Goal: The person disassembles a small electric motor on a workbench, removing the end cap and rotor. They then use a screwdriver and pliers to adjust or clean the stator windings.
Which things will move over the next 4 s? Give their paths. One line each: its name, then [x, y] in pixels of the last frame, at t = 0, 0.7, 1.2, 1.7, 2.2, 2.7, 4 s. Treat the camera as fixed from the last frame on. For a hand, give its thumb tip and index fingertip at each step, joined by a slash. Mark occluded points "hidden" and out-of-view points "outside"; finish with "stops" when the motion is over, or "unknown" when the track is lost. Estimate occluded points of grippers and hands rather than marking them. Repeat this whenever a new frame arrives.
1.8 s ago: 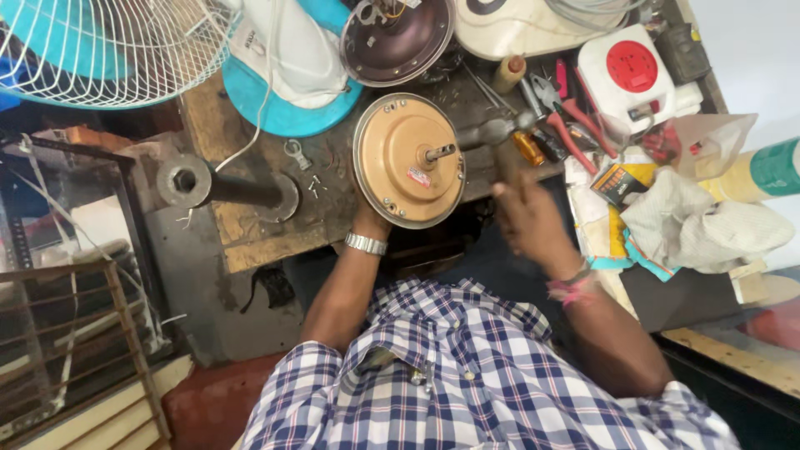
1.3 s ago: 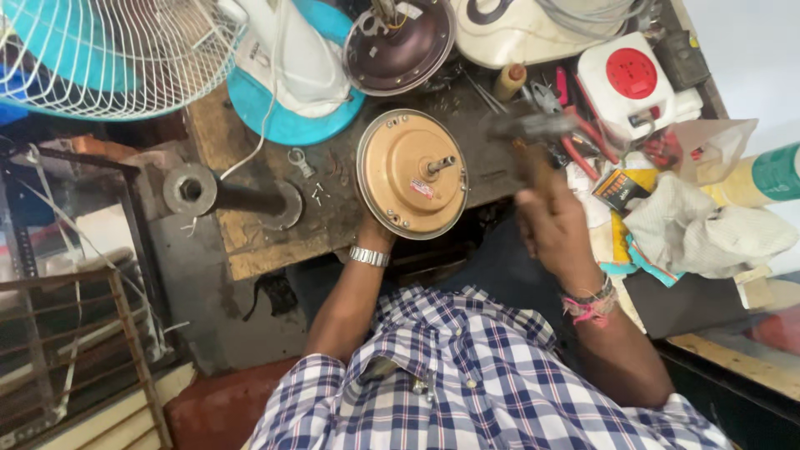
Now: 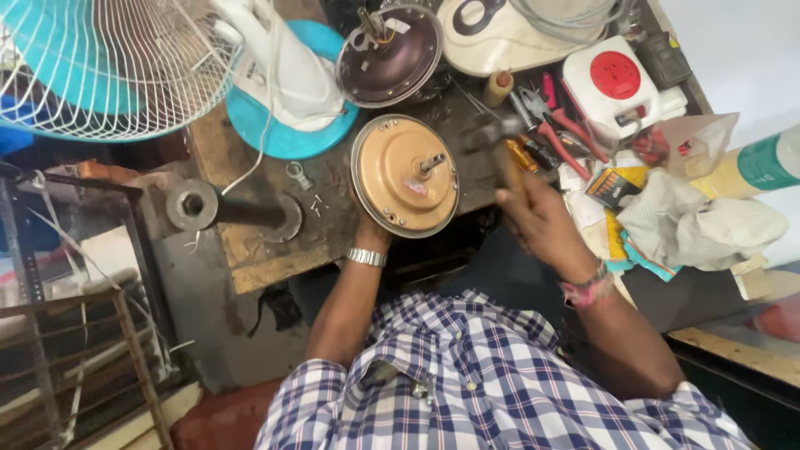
ball-peen hammer with wooden handle: [502, 157] [503, 162] [513, 182] [501, 173] [508, 177] stops
left hand: [363, 160]/[390, 143] [355, 162]/[387, 144] [349, 155]/[383, 137] [364, 165]/[356, 152] [429, 133]/[418, 154] [411, 121]/[412, 159] [428, 173]/[382, 132]
right hand: [504, 196]/[508, 184] [500, 193]/[502, 198] [516, 214]/[527, 188] [509, 192]/[517, 172] [454, 222]/[449, 215] [465, 189]/[453, 184] [565, 165]/[570, 154]

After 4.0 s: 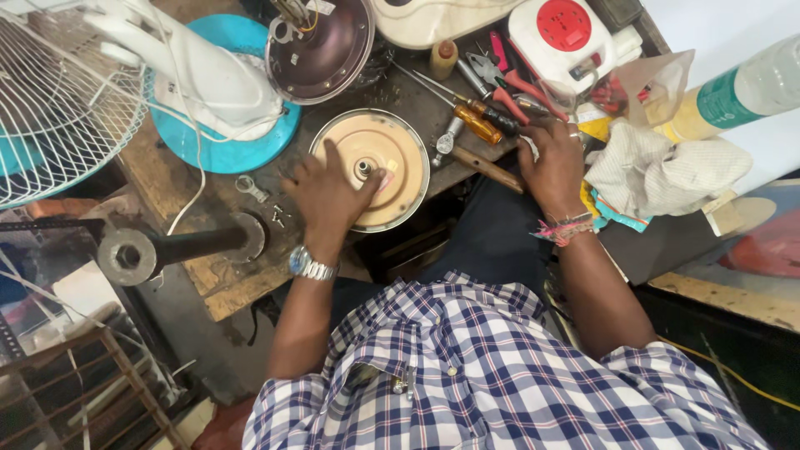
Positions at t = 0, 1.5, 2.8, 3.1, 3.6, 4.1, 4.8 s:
tan motor end cap: [372, 170] [364, 166] [364, 166] [364, 166] [362, 170] [354, 173] [349, 175]
motor body with stator and shaft: [369, 170] [364, 166] [364, 166] [364, 166] [361, 170] [352, 175] [344, 178]
white and red extension reel: [561, 37] [564, 21] [590, 62] [572, 66] stops
left hand: [382, 174]/[326, 140] [393, 247]/[383, 237] [393, 244]/[385, 230] [370, 208]/[359, 198] [374, 175]/[334, 133] [358, 190]/[315, 180] [362, 181]/[314, 151]
right hand: [521, 142]/[523, 130] [579, 59]/[602, 31] [596, 123]/[597, 105] [568, 129]/[572, 110] [472, 187]/[472, 169] [498, 132]/[502, 116] [482, 58]/[482, 56]

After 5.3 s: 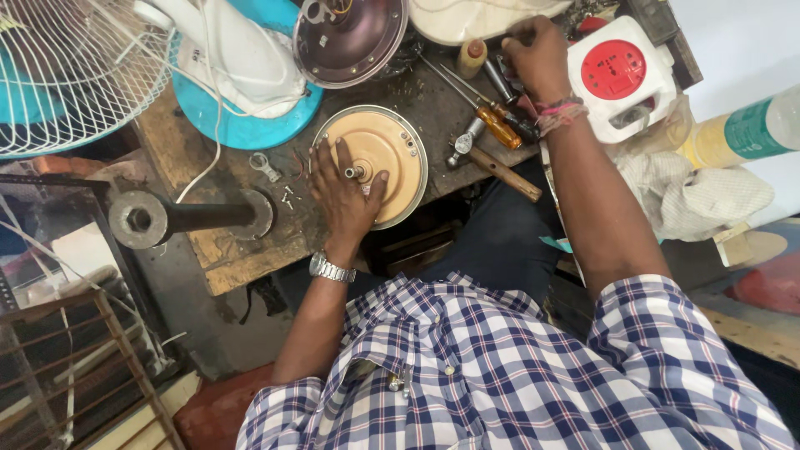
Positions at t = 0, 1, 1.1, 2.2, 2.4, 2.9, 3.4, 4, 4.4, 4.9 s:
tan motor end cap: [369, 166] [369, 166] [369, 166] [369, 166] [369, 166] [369, 166] [369, 166] [395, 139] stops
motor body with stator and shaft: [365, 169] [365, 169] [365, 169] [365, 169] [365, 169] [365, 169] [365, 169] [391, 140] stops
dark maroon fan motor: [350, 35] [350, 35] [350, 35] [342, 28] [330, 14] [334, 48] stops
left hand: [385, 174]/[340, 138] [385, 175]/[341, 139] [385, 175]/[342, 139] [373, 166]/[358, 134] [372, 166]/[358, 135] [372, 166]/[357, 135] [371, 164]/[357, 136] [394, 117]/[385, 95] [379, 106]/[378, 92] [383, 113]/[381, 98]
right hand: [508, 46]/[514, 33] [585, 4]/[582, 3] [623, 1]/outside [363, 50]/[359, 49] [348, 29]/[340, 33] [390, 85]/[398, 55] [417, 102]/[416, 90] [497, 191]/[500, 158] [488, 193]/[495, 159] [484, 192]/[493, 160]

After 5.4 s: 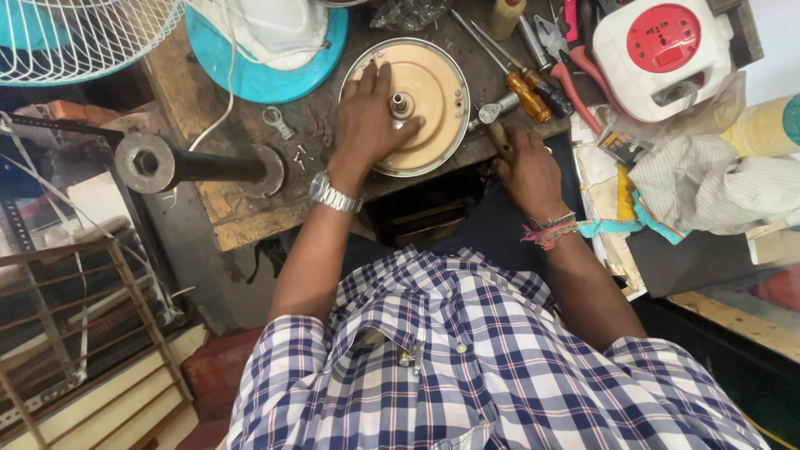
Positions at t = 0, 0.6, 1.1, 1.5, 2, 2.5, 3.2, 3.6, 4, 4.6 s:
ball-peen hammer with wooden handle: [498, 131] [498, 131] [498, 131] [498, 131] [498, 131] [494, 122] [507, 122] [496, 115] [499, 114] [487, 116]
tan motor end cap: [405, 106] [404, 106] [399, 108] [376, 95] [398, 94] [397, 87] stops
motor body with stator and shaft: [404, 108] [404, 106] [399, 108] [363, 103] [381, 95] [379, 85] [383, 87] [382, 87] [385, 100] [380, 98]
left hand: [418, 120]/[383, 63] [345, 116]/[326, 99] [343, 126]/[349, 118] [354, 117]/[325, 80] [399, 122]/[372, 29] [403, 138]/[373, 17] [394, 146]/[376, 20] [393, 148]/[379, 22] [401, 144]/[388, 21] [406, 135]/[380, 8]
right hand: [498, 164]/[509, 130] [497, 164]/[509, 130] [393, 114]/[394, 87] [421, 84]/[411, 81] [445, 88]/[436, 85] [468, 122]/[480, 104] [507, 139]/[500, 129] [498, 125]/[488, 126] [497, 124]/[490, 113] [485, 130]/[478, 118]

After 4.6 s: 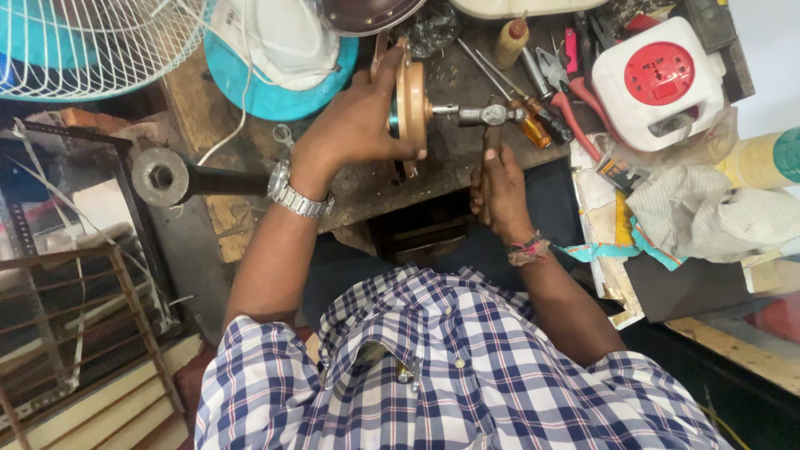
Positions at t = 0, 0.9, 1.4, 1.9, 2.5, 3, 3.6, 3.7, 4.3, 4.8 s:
ball-peen hammer with wooden handle: [492, 139] [525, 166] stops
tan motor end cap: [414, 108] [398, 112] [381, 112] [390, 125] [403, 128] [403, 126] [403, 126] [403, 127] [405, 124] [411, 64]
motor body with stator and shaft: [392, 117] [391, 155] [370, 186] [371, 160] [362, 136] [364, 137] [372, 136] [371, 135] [379, 132] [379, 132]
left hand: [415, 154]/[396, 35] [405, 93]/[379, 49] [357, 79]/[351, 63] [337, 104]/[343, 93] [373, 111]/[353, 104] [397, 141]/[354, 97] [400, 135]/[352, 92] [399, 137]/[354, 94] [402, 125]/[354, 79] [331, 43]/[321, 7]
right hand: [490, 152]/[484, 140] [445, 132]/[422, 138] [433, 134]/[422, 135] [442, 139]/[441, 136] [460, 141]/[458, 131] [456, 139]/[461, 124] [451, 134]/[455, 121] [451, 131]/[453, 119] [455, 135]/[453, 121] [478, 104]/[494, 79]

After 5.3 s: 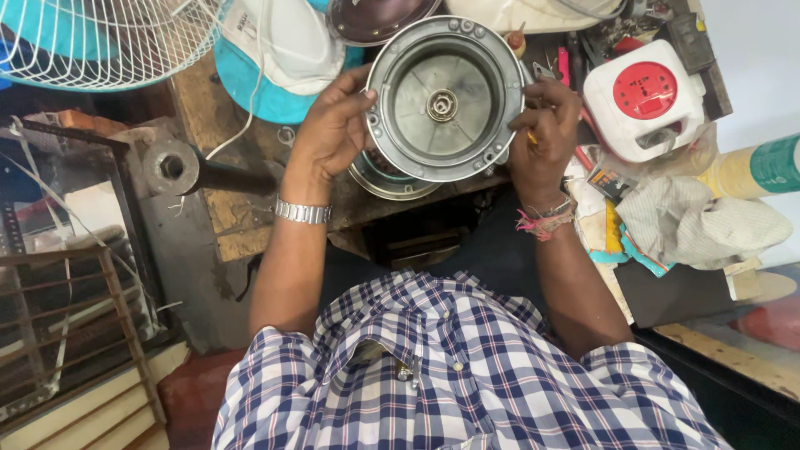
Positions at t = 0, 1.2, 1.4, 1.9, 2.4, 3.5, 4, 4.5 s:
tan motor end cap: [444, 100] outside [439, 1] [442, 26] hidden hidden hidden hidden
motor body with stator and shaft: [392, 170] [392, 170] [392, 170] [392, 170] [403, 137] [402, 138] [398, 137] [395, 138]
left hand: [369, 94]/[379, 71] [398, 9]/[397, 2] [406, 6]/outside [388, 77]/[383, 70] [399, 140]/[393, 129] [413, 135]/[388, 130] [361, 161]/[342, 138] [416, 182]/[369, 106]
right hand: [522, 120]/[515, 123] [463, 248]/[461, 239] [464, 246]/[461, 237] stops

